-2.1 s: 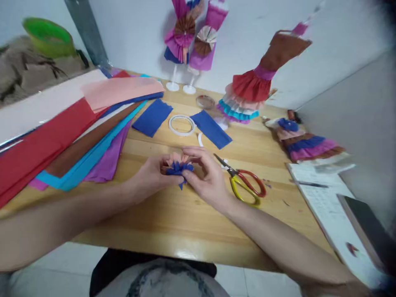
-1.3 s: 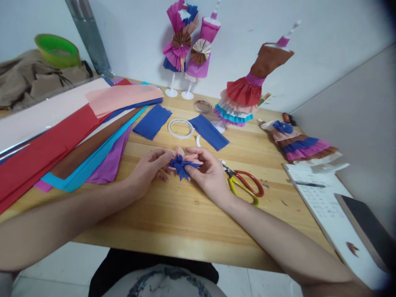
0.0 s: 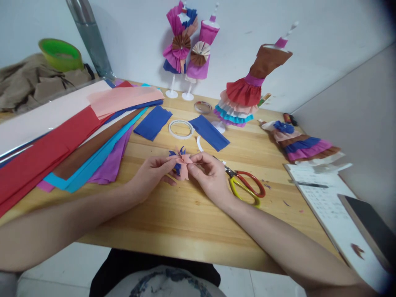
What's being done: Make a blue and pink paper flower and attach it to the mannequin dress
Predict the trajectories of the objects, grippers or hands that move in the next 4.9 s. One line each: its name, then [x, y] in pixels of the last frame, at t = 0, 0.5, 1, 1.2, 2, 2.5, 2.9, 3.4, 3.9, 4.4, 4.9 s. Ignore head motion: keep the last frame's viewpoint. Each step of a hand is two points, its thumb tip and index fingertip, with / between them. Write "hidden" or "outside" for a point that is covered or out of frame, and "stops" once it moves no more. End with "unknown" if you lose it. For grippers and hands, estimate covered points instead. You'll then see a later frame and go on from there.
left hand: [182, 160]/[185, 171] [184, 166]/[185, 180] [184, 168]/[183, 179] [188, 172]/[186, 179] [181, 170]/[174, 184] [184, 170]/[181, 186] [183, 163]/[173, 182] [180, 162]/[165, 178] [183, 166]/[179, 176] [179, 161]/[177, 178] [180, 159]/[177, 182]
right hand: [188, 165]/[190, 166] [193, 165]/[191, 174] [186, 166]/[188, 174] [182, 171]/[185, 174] [185, 169]/[188, 178] [186, 166]/[191, 179] [187, 173]/[188, 177] [184, 170]/[184, 176] [181, 172]/[182, 177] [181, 171]/[183, 179] [185, 172]/[186, 179]

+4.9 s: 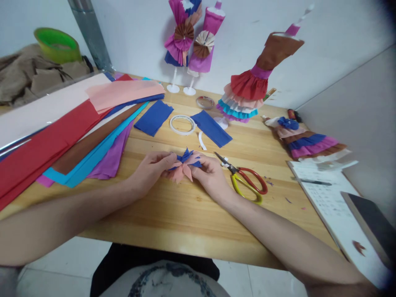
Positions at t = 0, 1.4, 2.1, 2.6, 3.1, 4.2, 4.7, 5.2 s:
blue and pink paper flower: [184, 165] [174, 167] [177, 169] [175, 169] [176, 167] [169, 166] stops
red and yellow handled scissors: [241, 177] [241, 177] [241, 177] [241, 177] [241, 177] [241, 177] [243, 176] [242, 153]
white double-sided tape roll: [183, 124] [183, 124] [183, 124] [183, 124] [183, 124] [183, 124] [185, 119] [182, 115]
left hand: [182, 154]/[179, 178] [167, 145]/[167, 144] [173, 172]/[169, 182] [168, 160]/[170, 163] [173, 163]/[174, 169] [183, 132]/[185, 132] [183, 130]/[185, 133] [180, 122]/[181, 122]
right hand: [187, 167]/[187, 175] [178, 170]/[178, 174] [177, 172]/[177, 176] [176, 171]/[180, 177] [185, 168]/[189, 174] [240, 163]/[239, 164] [246, 179]/[238, 171] [231, 152]/[232, 145]

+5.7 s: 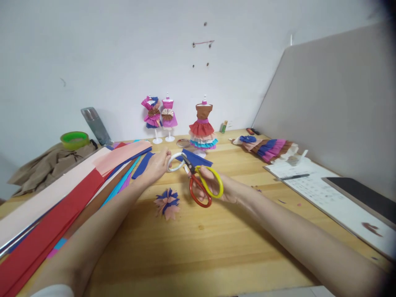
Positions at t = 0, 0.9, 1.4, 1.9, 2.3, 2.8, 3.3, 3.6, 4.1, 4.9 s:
red and yellow handled scissors: [200, 180] [201, 182] [202, 181] [202, 179] [200, 182] [204, 194] stops
white double-sided tape roll: [176, 162] [181, 160] [186, 161] [188, 164] [181, 160] [168, 165] stops
left hand: [169, 155]/[170, 158] [175, 156]/[175, 158] [179, 158]/[178, 161] [182, 161]/[182, 164] [175, 156]/[175, 159] [170, 161]/[170, 164] [181, 153]/[177, 156] [182, 154]/[176, 158] [182, 153]/[177, 159] [186, 155]/[187, 147]
right hand: [200, 167]/[193, 177] [199, 166]/[189, 181] [197, 163]/[188, 181] [195, 166]/[190, 178] [192, 172]/[195, 186] [204, 190]/[204, 191] [182, 159]/[180, 160] [182, 153]/[184, 161] [180, 155]/[175, 156] [183, 157]/[184, 163]

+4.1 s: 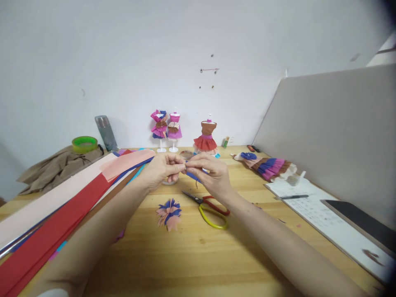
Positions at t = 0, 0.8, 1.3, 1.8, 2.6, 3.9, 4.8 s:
small piece of tape: [186, 167] [189, 172] [190, 168] [186, 183] [175, 203] hidden hidden
left hand: [190, 166]/[185, 171] [193, 168]/[193, 160] [188, 164]/[190, 160] [174, 211]/[166, 215] [173, 218]/[177, 217] [173, 221]/[176, 220] [174, 221]/[176, 216]
right hand: [188, 167]/[184, 168] [191, 169]/[191, 176] [187, 173]/[196, 178] [184, 181]/[187, 184] [174, 201]/[175, 204] [173, 213]/[176, 213] [174, 208]/[173, 215]

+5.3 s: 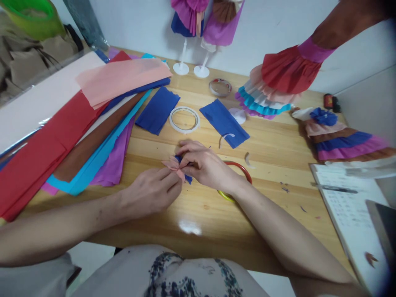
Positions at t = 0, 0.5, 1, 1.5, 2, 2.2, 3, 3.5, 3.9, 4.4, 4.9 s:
left hand: [177, 182]/[182, 180] [165, 180]/[176, 186] [166, 179]/[176, 185] [164, 179]/[176, 184] [165, 178]/[175, 185] [166, 179]/[176, 186] [166, 175]/[175, 184] [169, 177]/[176, 181] [168, 174]/[176, 182] [168, 172]/[176, 181] [171, 170]/[175, 180]
right hand: [179, 169]/[180, 172] [182, 166]/[184, 171] [181, 165]/[184, 169] [185, 161]/[186, 166] [182, 165]/[182, 170] [181, 163]/[183, 168] [180, 165]/[184, 168] [179, 166]/[186, 169] [185, 163]/[190, 166] [181, 175]/[181, 171] [187, 168]/[184, 171]

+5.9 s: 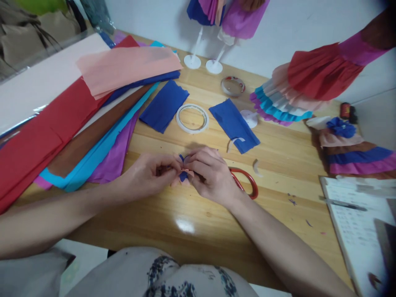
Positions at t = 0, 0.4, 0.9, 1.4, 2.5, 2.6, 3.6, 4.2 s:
blue and pink paper flower: [183, 170] [179, 167] [197, 166] [300, 152] [311, 147] [307, 147] [288, 149] [277, 146]
left hand: [178, 171]/[182, 178] [167, 149]/[170, 151] [208, 158]/[197, 171] unknown
right hand: [190, 170]/[184, 173] [190, 169]/[185, 170] [205, 169]/[204, 173] [297, 158]/[315, 160] [339, 148]/[314, 158] [337, 148]/[312, 158] [358, 154]/[280, 160] [296, 139]/[282, 162]

